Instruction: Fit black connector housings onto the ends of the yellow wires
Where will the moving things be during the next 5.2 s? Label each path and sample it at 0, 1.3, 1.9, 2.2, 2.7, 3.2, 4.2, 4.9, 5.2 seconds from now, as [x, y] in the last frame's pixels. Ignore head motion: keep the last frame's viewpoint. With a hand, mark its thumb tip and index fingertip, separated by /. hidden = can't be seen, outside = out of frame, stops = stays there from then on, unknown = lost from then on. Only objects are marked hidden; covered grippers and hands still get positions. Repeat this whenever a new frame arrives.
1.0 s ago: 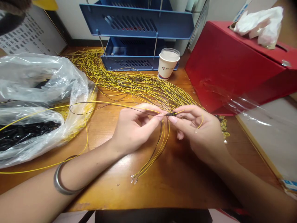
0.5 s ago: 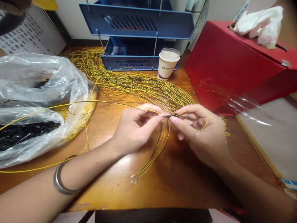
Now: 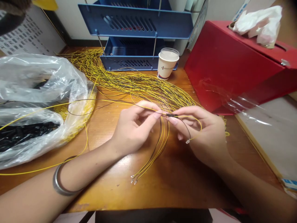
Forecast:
yellow and black wire pair: [125, 103] [126, 110] [126, 105] [126, 108] [126, 112] [124, 114] [124, 117] [123, 121] [124, 122]
left hand: [162, 114]/[161, 114] [164, 116]/[161, 133] [158, 108]/[154, 130] [158, 110]/[159, 131] [163, 112]/[160, 130] [163, 114]/[160, 123] [163, 116]/[163, 120] stops
right hand: [167, 123]/[173, 116] [165, 125]/[169, 119] [167, 121]/[171, 118] [167, 121]/[171, 119] [167, 121]/[170, 118] [165, 123]/[167, 120] [169, 120]/[167, 112] [172, 119]/[170, 118] [172, 119]/[169, 118]

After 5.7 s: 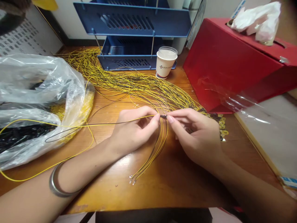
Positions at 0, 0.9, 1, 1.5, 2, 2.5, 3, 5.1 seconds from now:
yellow and black wire pair: [122, 123] [121, 119] [121, 119] [121, 118] [120, 117] [120, 112] [120, 113] [135, 142]
black connector housing: [164, 116] [162, 116] [162, 116] [162, 117] [162, 118] [161, 121] [160, 121] hidden
left hand: [159, 117]/[158, 122] [159, 113]/[160, 118] [159, 112]/[160, 118] [159, 113]/[160, 119] [158, 113]/[159, 120] [158, 113]/[157, 122] [158, 115]/[155, 122] [76, 32]/[61, 37]

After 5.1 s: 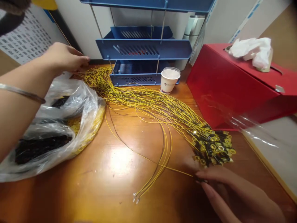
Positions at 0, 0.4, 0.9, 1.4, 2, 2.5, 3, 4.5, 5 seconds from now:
yellow and black wire pair: [139, 155] [138, 147] [132, 141] [127, 149] [129, 152] [130, 152] [129, 154] [114, 145] [114, 145]
black connector housing: hidden [194, 155] [186, 133] [174, 137] [176, 137] [175, 135] [176, 136] [173, 132] [170, 135]

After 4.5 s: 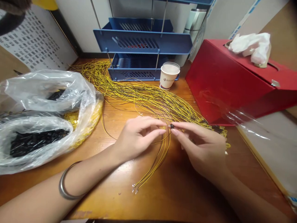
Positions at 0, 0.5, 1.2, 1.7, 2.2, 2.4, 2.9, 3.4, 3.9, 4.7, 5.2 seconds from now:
yellow and black wire pair: [113, 138] [113, 138] [112, 138] [112, 137] [111, 138] [111, 138] [111, 138] [111, 139] [110, 143] stops
black connector housing: [172, 126] [168, 129] [169, 129] [168, 133] [167, 132] [167, 132] [167, 134] [166, 135] [166, 133] stops
yellow connector cap: hidden [165, 129] [166, 130] [165, 135] [166, 135] [166, 134] [166, 137] [165, 138] [166, 135] stops
left hand: [165, 131]/[166, 127] [165, 132]/[165, 128] [165, 134]/[169, 128] [167, 140]/[172, 132] [166, 141]/[174, 132] [168, 141]/[172, 133] [167, 143]/[172, 136] [169, 144]/[169, 137] [171, 140]/[170, 135] [171, 141]/[170, 138] [171, 141]/[172, 136]
right hand: [175, 131]/[172, 126] [172, 133]/[168, 130] [172, 132]/[167, 131] [172, 137]/[166, 133] [170, 136]/[167, 133] [171, 137]/[170, 137] [173, 139]/[170, 140] [172, 139]/[169, 141] [169, 138]/[168, 139] stops

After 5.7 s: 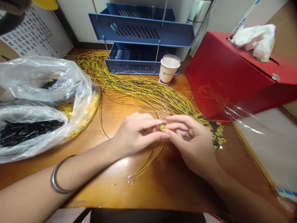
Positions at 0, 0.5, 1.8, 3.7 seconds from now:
yellow and black wire pair: [106, 134] [106, 135] [105, 137] [155, 129]
black connector housing: [164, 125] [166, 124] [168, 123] [184, 167]
yellow connector cap: [163, 128] [165, 125] [168, 123] [189, 180]
left hand: [169, 136]/[167, 126] [166, 130]/[163, 126] [163, 137]/[162, 141] [137, 88]/[136, 93]
right hand: [164, 129]/[166, 119] [165, 130]/[161, 119] [164, 126]/[162, 120] [190, 169]/[186, 177]

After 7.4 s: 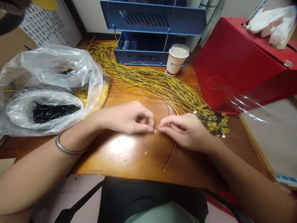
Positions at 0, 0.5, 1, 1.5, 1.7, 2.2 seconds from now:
yellow and black wire pair: [167, 113] [166, 127] [169, 120] [169, 114] [170, 116] [165, 103]
left hand: [152, 132]/[149, 133] [144, 132]/[143, 136] [153, 120]/[151, 122] [155, 107]/[156, 106] [160, 113]/[160, 108] [158, 112]/[158, 112]
right hand: [160, 130]/[159, 130] [167, 165]/[175, 165] unknown

